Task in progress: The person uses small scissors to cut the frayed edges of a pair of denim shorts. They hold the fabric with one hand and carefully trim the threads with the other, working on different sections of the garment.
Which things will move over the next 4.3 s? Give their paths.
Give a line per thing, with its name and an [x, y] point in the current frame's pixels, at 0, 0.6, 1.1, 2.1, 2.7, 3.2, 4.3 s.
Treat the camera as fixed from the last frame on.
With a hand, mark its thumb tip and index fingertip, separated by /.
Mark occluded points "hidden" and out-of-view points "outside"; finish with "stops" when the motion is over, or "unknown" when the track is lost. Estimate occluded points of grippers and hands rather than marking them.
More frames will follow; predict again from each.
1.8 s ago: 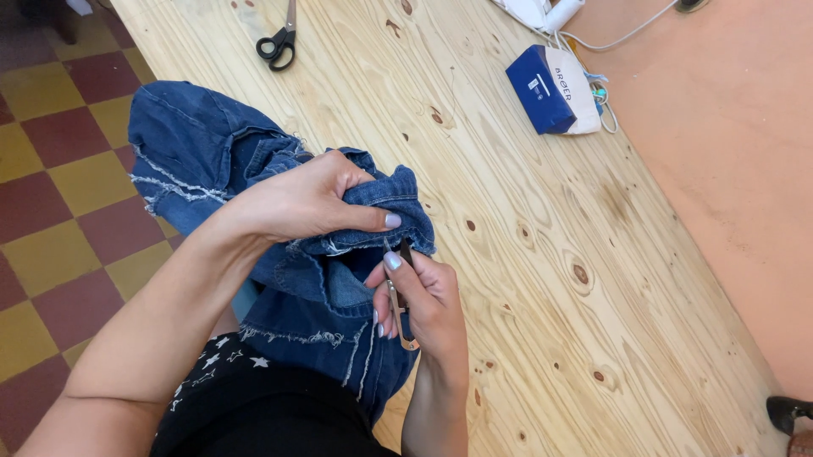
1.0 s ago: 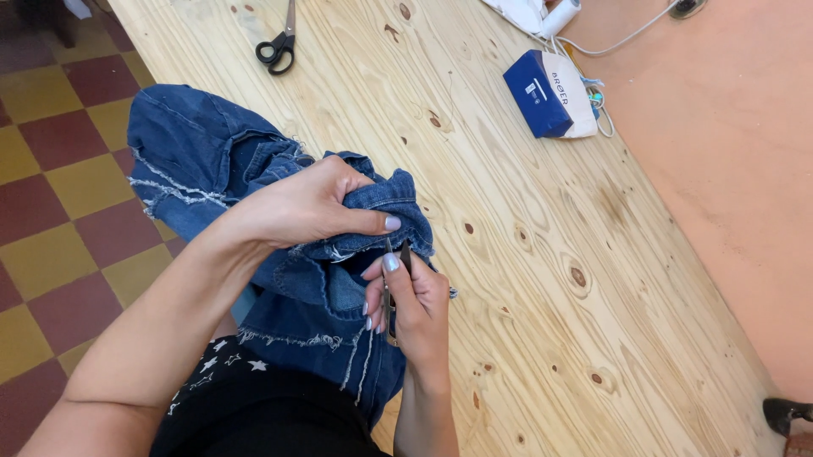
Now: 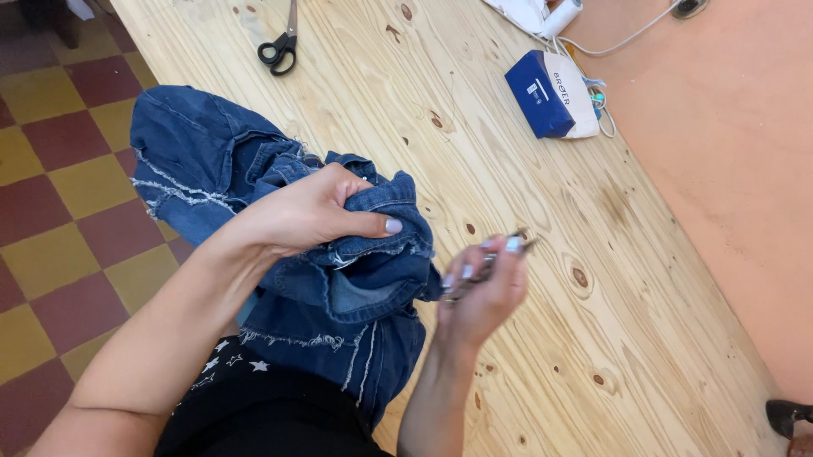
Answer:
small metal thread snips: [486, 269] [464, 247] [416, 306] [402, 312] [401, 315] [388, 293] [506, 251]
left hand: [391, 230]/[373, 238] [383, 238]/[368, 241] [400, 238]/[384, 250] [399, 247]/[369, 266] [401, 246]/[366, 262] [410, 237]/[374, 261] [374, 266]/[354, 254]
right hand: [516, 245]/[488, 248] [454, 218]/[445, 231] [418, 274]/[393, 287] [396, 282]/[369, 275] [396, 279]/[370, 271] [394, 274]/[373, 275] [459, 226]/[483, 221]

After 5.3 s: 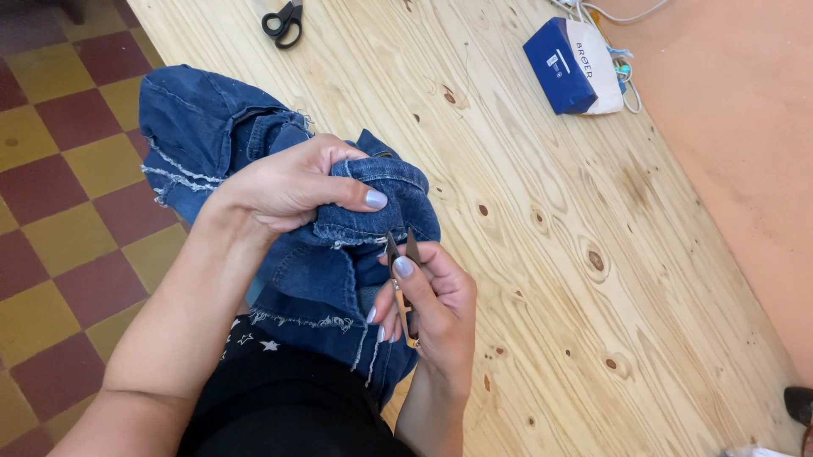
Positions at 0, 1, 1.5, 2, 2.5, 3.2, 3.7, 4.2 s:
small metal thread snips: [405, 286] [525, 202] [425, 268] [416, 270] [416, 269] [409, 259] [413, 263] [408, 256]
left hand: [391, 207]/[365, 210] [399, 216]/[405, 200] [394, 196]/[400, 188] [389, 205]/[397, 195] [391, 207]/[398, 197] [399, 208]/[402, 199] [403, 206]/[403, 192] [404, 203]/[403, 190]
right hand: [406, 260]/[388, 256] [489, 182]/[512, 164] [420, 244]/[405, 249] [413, 245]/[393, 250] [413, 243]/[395, 248] [407, 242]/[391, 236] [411, 241]/[391, 244] [405, 235]/[388, 237]

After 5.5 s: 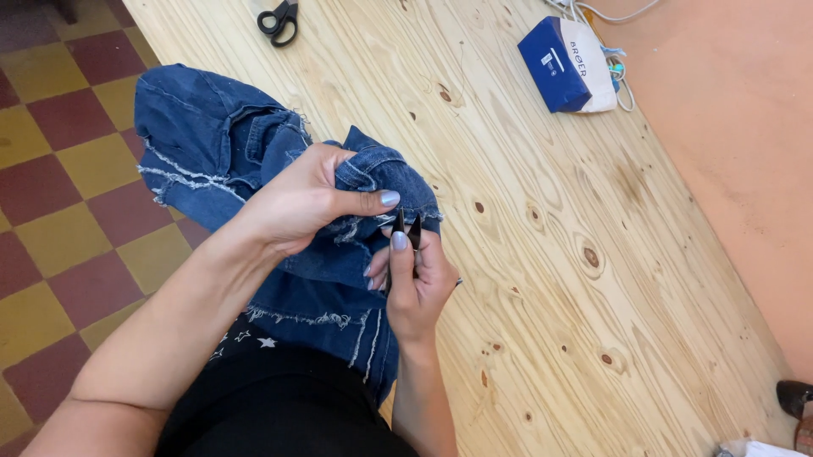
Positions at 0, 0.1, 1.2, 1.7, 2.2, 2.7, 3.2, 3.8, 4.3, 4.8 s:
frayed blue denim shorts: [305, 236] [304, 237] [340, 208] [308, 202] [319, 206] [326, 195] [334, 209] [323, 205] [316, 200] [315, 205]
small metal thread snips: [401, 251] [400, 252] [492, 237] [370, 284] [378, 317] [358, 370] [405, 296] [423, 297] [391, 246] [451, 239]
left hand: [403, 206]/[403, 192] [402, 205]/[401, 194] [326, 123]/[323, 108] [304, 188]/[309, 187] [350, 229]/[344, 178] [353, 208]/[333, 137] [376, 230]/[348, 164] [360, 220]/[338, 162] [350, 216]/[351, 170] [366, 204]/[356, 149]
right hand: [399, 235]/[382, 235] [399, 233]/[383, 235] [430, 225]/[450, 206] [368, 246]/[355, 248] [360, 293]/[366, 271] [326, 334]/[326, 324] [397, 235]/[396, 232] [406, 233]/[401, 229] [396, 197]/[390, 198] [399, 202]/[401, 200]

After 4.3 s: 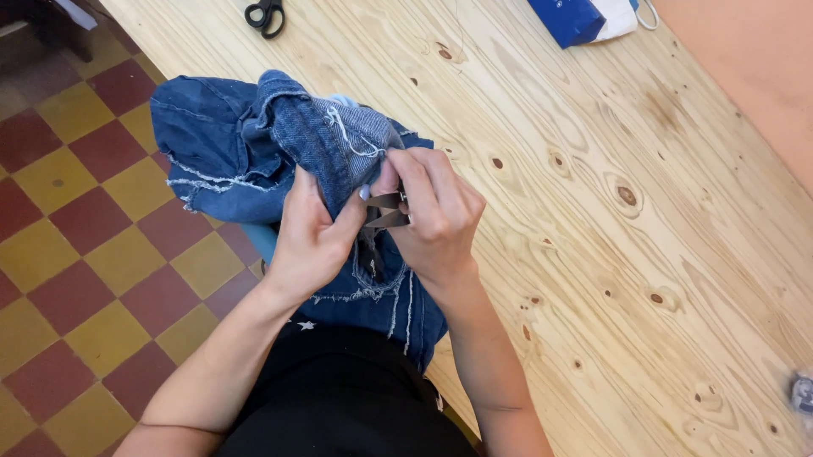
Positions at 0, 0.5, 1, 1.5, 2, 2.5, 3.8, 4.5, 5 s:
frayed blue denim shorts: [318, 175] [318, 180] [320, 179] [324, 183] [325, 182] [329, 177] [341, 168] [324, 163] [312, 158]
small metal thread snips: [398, 208] [457, 192] [450, 182] [452, 177] [450, 173] [448, 183] [441, 234] [429, 227] [459, 233]
left hand: [355, 186]/[346, 140] [367, 172]/[347, 118] [366, 176]/[356, 123] [383, 193]/[373, 140] [381, 189]/[366, 145] [401, 196]/[396, 166] [402, 190]/[367, 179] [396, 183]/[365, 165] [413, 208]/[386, 201]
right hand: [394, 158]/[388, 160] [400, 164]/[400, 161] [399, 168]/[407, 172] [415, 185]/[418, 185] [414, 184]/[420, 184] [405, 193]/[409, 190] [432, 235]/[426, 239] [418, 225]/[415, 217] [449, 230]/[453, 244]

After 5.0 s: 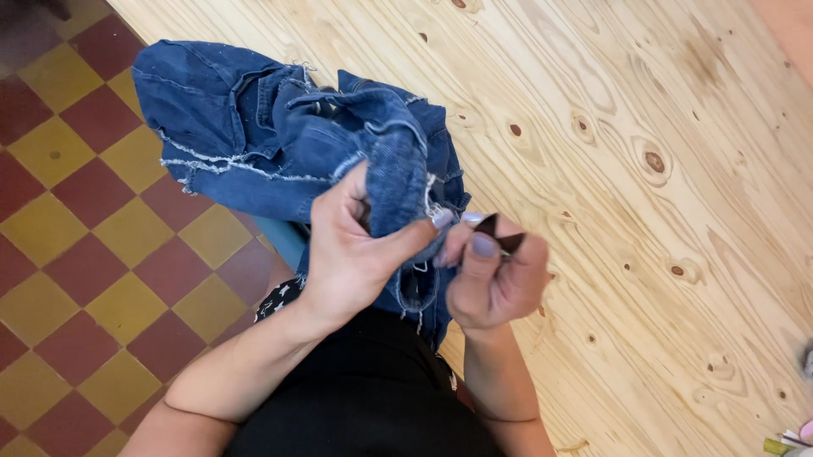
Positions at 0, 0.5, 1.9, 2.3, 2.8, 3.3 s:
frayed blue denim shorts: [324, 159] [327, 158] [339, 166] [358, 168] [364, 160] [381, 166]
small metal thread snips: [495, 241] [484, 243] [462, 215] [465, 228] [461, 200] [481, 252]
left hand: [442, 213]/[412, 208] [429, 197]/[368, 217] [413, 225]/[406, 175] [413, 217]/[409, 190] [422, 212]/[418, 205] [398, 233]/[389, 235]
right hand: [485, 240]/[488, 252] [436, 220]/[440, 208] [407, 228]/[419, 227] [428, 217]/[442, 232] [428, 206]/[431, 215] [481, 252]/[467, 252]

